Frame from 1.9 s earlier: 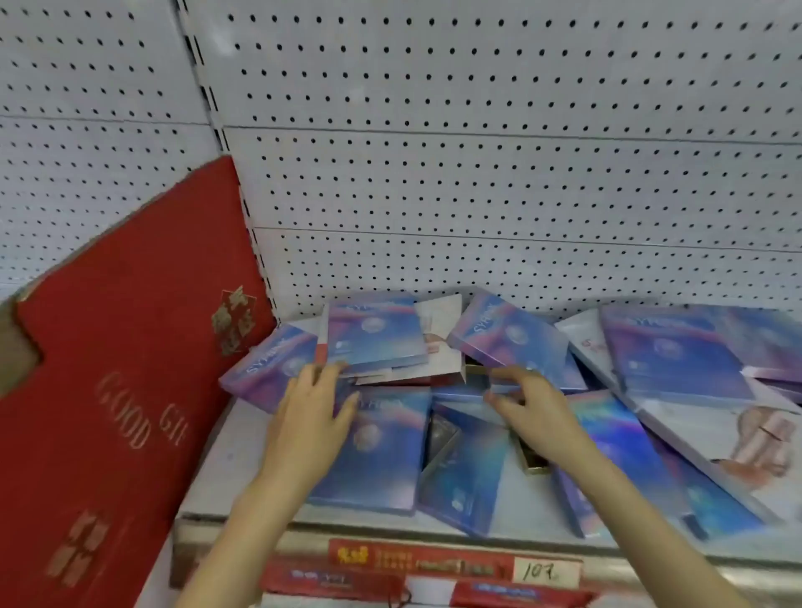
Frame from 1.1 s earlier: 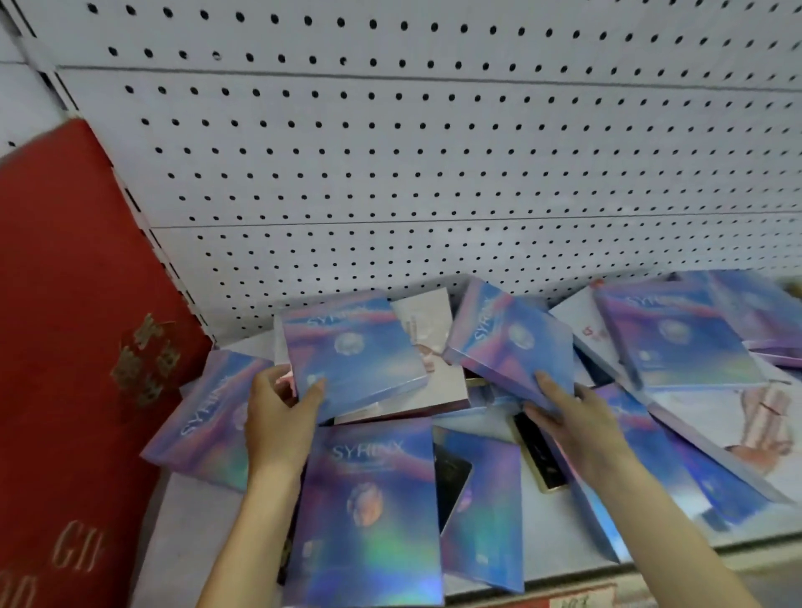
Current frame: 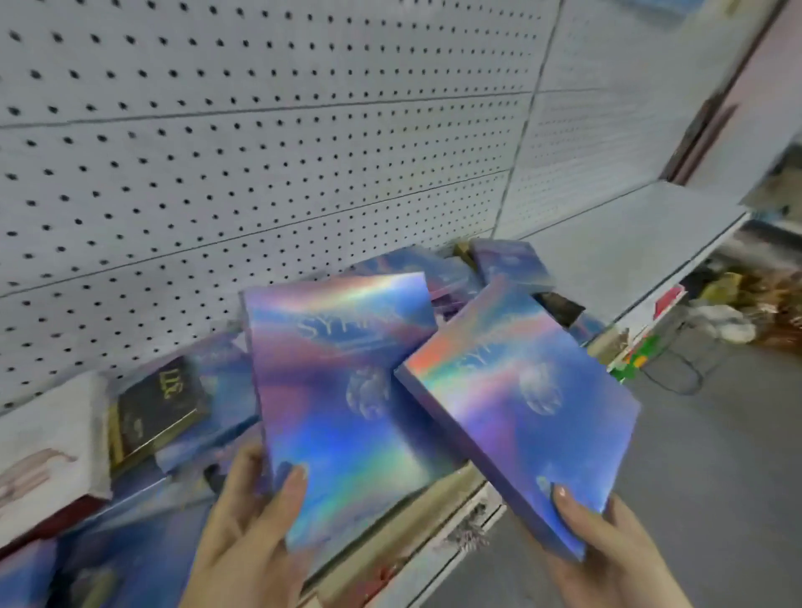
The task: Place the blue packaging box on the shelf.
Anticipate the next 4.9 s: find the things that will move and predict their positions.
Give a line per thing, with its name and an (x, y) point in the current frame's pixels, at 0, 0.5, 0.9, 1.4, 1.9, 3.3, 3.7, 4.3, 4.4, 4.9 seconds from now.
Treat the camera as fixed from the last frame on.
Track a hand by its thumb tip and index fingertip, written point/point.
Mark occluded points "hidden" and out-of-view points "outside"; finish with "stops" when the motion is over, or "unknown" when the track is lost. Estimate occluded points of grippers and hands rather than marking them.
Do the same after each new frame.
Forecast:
blue holographic SYRINX box: (353, 401) outside outside outside outside (670, 166) (652, 168) stops
blue holographic SYRINX box: (524, 407) outside outside outside outside (709, 160) (705, 158) (696, 155) (694, 154) (689, 152)
left hand: (320, 469)/(300, 429) outside/(800, 348) outside outside outside (653, 185)/(651, 179) (635, 186)/(631, 182) (634, 187)/(635, 183) (634, 186)/(632, 186) (634, 180)/(631, 185)
right hand: (567, 573)/(516, 454) outside outside outside outside (700, 184)/(690, 184) (694, 183)/(684, 179) (683, 181)/(678, 174) (677, 181)/(676, 172) (665, 172)/(657, 169)

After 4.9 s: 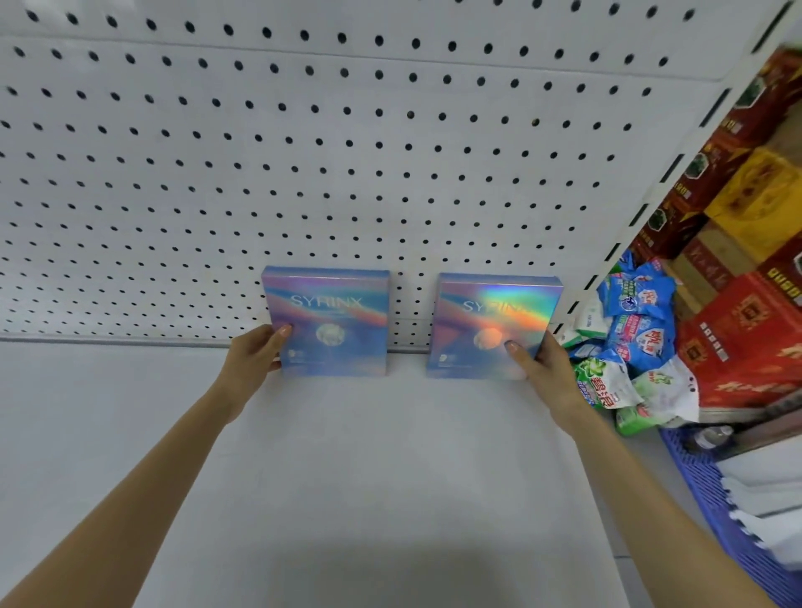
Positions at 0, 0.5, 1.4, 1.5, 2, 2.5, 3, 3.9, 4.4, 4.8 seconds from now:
blue holographic SYRINX box: (491, 327) (488, 328) (457, 340) stops
left hand: (285, 327)/(294, 333) (288, 326)/(293, 334) outside outside unknown
right hand: (508, 343)/(515, 323) (503, 344)/(513, 328) outside/(121, 504) outside outside unknown

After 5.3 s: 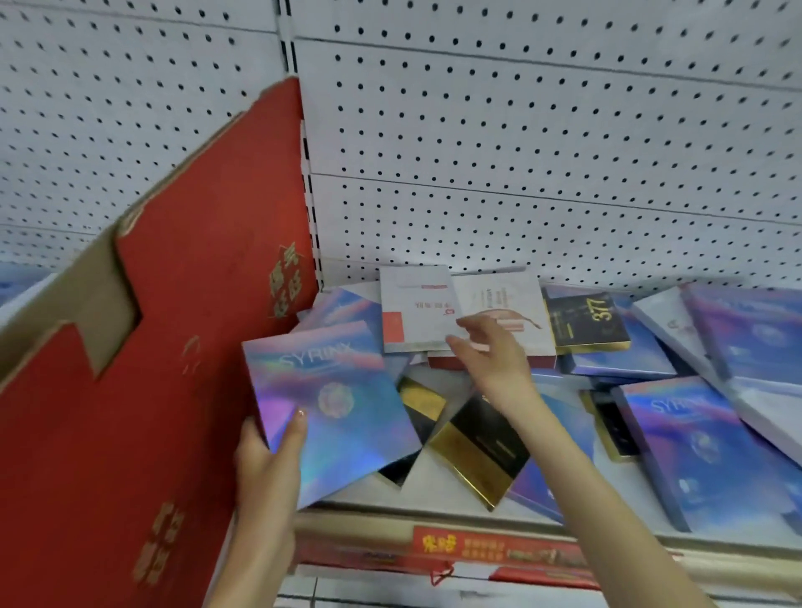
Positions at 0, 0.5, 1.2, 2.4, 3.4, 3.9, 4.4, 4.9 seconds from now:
blue holographic SYRINX box: (330, 407) (330, 373) (339, 375) outside outside outside outside outside
white box with red corner: (419, 308) (415, 306) (420, 292) outside outside outside outside outside
left hand: (312, 408)/(294, 394) (303, 376)/(284, 368) (316, 368)/(288, 360) outside outside outside outside outside
right hand: (449, 335)/(455, 316) (420, 314)/(464, 303) (444, 293)/(467, 274) outside outside outside outside outside

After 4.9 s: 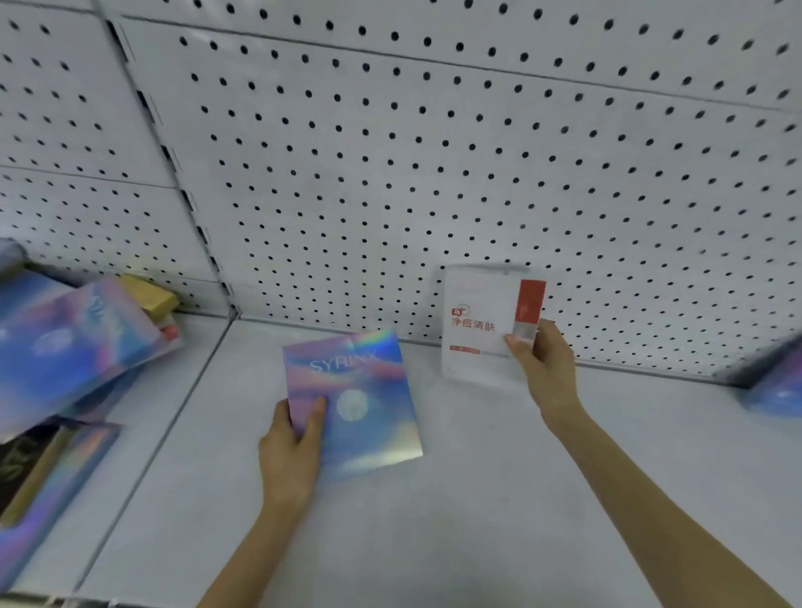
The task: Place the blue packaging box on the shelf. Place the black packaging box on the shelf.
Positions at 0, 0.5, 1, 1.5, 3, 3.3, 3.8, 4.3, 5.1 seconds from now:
blue holographic SYRINX box: (352, 404) (357, 402) (357, 404) (465, 408) outside outside outside outside hidden
white box with red corner: (491, 325) (523, 325) (539, 328) stops
left hand: (318, 401)/(311, 412) (322, 405)/(313, 403) (323, 404)/(314, 399) (446, 406)/(426, 407) outside outside outside outside/(544, 566) outside
right hand: (508, 337)/(515, 327) (540, 333)/(547, 327) (556, 336)/(558, 332) (585, 385)/(561, 388) outside outside outside (677, 582)/(666, 502) outside

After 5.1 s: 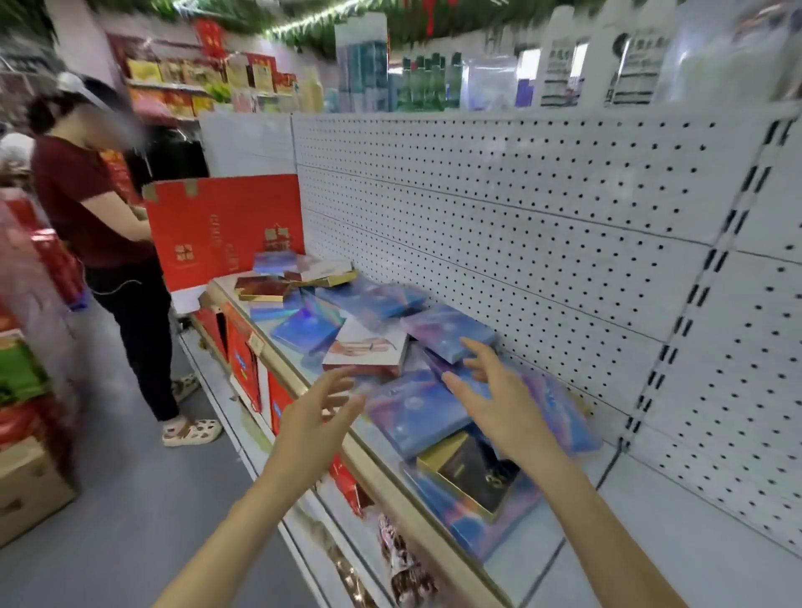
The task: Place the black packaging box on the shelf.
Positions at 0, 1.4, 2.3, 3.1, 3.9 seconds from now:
black and gold 377 box: (266, 293) (266, 293) (242, 267) (229, 274) (248, 336)
blue holographic SYRINX box: (276, 263) (276, 263) (276, 263) (266, 243) (256, 334)
left hand: (362, 391)/(360, 367) (240, 277)/(242, 272) (228, 256)/(235, 259) (227, 252)/(229, 261) (246, 331)/(253, 328)
right hand: (446, 375)/(459, 338) (273, 286)/(290, 291) (248, 270)/(251, 272) (242, 247)/(252, 250) (217, 339)/(246, 361)

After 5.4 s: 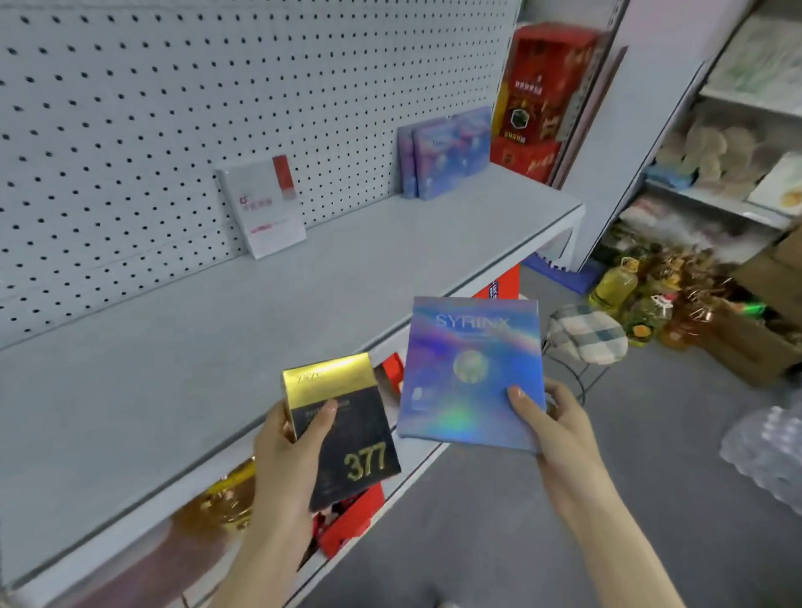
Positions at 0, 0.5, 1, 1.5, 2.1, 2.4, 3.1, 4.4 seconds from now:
black and gold 377 box: (341, 429) (446, 293) (485, 200) (489, 190) (483, 193) (489, 186) (361, 239) (177, 248)
blue holographic SYRINX box: (471, 372) (543, 245) (559, 164) (493, 154) (476, 151) (491, 133) hidden hidden
left hand: (334, 396)/(321, 390) (429, 277)/(421, 280) (475, 197)/(470, 200) (477, 187)/(471, 198) (468, 194)/(467, 200) (476, 185)/(472, 198) (339, 246)/(335, 240) (191, 345)/(152, 359)
right hand: (510, 392)/(514, 383) (564, 261)/(558, 259) (577, 169)/(570, 177) (512, 160)/(507, 150) (490, 158)/(488, 148) (500, 154)/(504, 143) (360, 248)/(354, 236) (199, 254)/(206, 258)

